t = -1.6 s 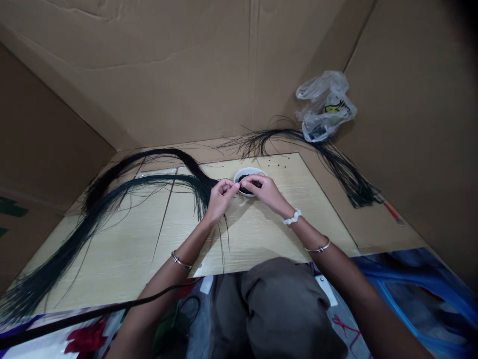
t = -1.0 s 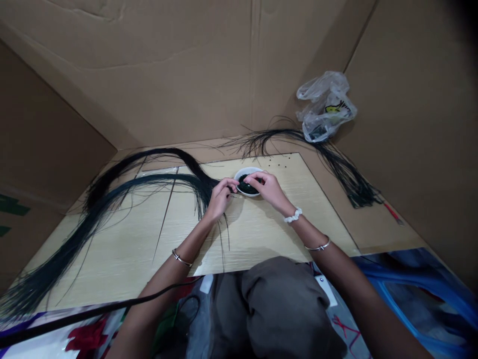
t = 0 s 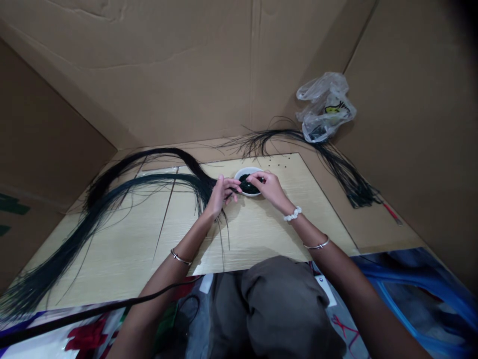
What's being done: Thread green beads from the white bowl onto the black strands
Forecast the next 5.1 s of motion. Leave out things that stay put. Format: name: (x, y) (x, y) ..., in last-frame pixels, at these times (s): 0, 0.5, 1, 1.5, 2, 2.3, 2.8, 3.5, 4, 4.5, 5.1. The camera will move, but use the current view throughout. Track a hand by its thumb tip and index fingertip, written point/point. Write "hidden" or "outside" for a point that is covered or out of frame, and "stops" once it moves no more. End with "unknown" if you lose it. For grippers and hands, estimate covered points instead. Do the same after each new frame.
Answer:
left hand: (223, 173)/(240, 184) (222, 173)/(240, 184) (240, 183)/(240, 186) (242, 185)/(239, 189) stops
right hand: (249, 178)/(247, 180) (249, 177)/(246, 180) (248, 179)/(246, 181) (250, 188)/(249, 187) (248, 181)/(246, 181) (247, 179)/(245, 179) (247, 180)/(244, 179) (247, 181)/(244, 181) stops

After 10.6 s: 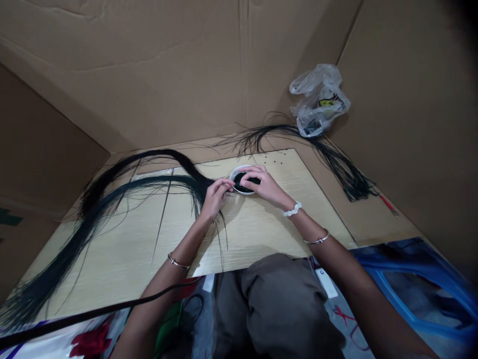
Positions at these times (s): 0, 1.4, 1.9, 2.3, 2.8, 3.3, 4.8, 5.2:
right hand: (241, 183)/(241, 185) (244, 188)/(243, 186) (237, 180)/(236, 180) (236, 182)/(235, 181) (236, 182)/(237, 182) (244, 171)/(240, 173) (243, 184)/(241, 184) (241, 184)/(241, 182)

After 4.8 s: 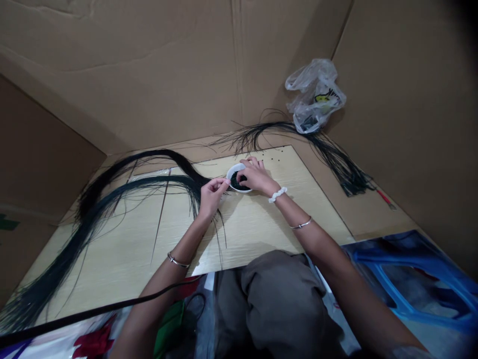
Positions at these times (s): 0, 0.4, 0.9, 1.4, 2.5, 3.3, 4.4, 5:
right hand: (240, 183)/(239, 182) (239, 182)/(238, 181) (237, 176)/(237, 178) (239, 170)/(239, 168) (240, 163)/(236, 164) (237, 172)/(236, 172) stops

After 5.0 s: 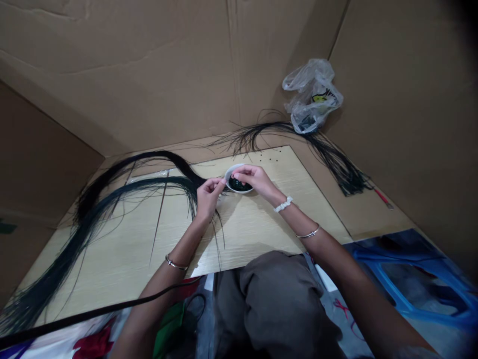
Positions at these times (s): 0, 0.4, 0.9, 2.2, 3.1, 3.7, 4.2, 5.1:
right hand: (233, 176)/(233, 175) (234, 177)/(233, 175) (232, 180)/(231, 176) (232, 180)/(230, 178) (228, 183)/(228, 180) (232, 180)/(232, 185) (237, 174)/(238, 178) (245, 168)/(246, 173)

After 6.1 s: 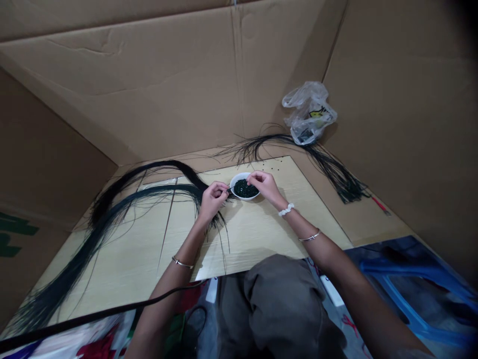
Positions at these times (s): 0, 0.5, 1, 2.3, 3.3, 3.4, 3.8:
left hand: (229, 193)/(227, 189) (231, 189)/(230, 188) (216, 180)/(229, 184) (233, 190)/(235, 201) stops
right hand: (248, 179)/(248, 182) (247, 179)/(248, 182) (248, 179)/(248, 182) (235, 186)/(231, 187) (239, 182)/(237, 185) stops

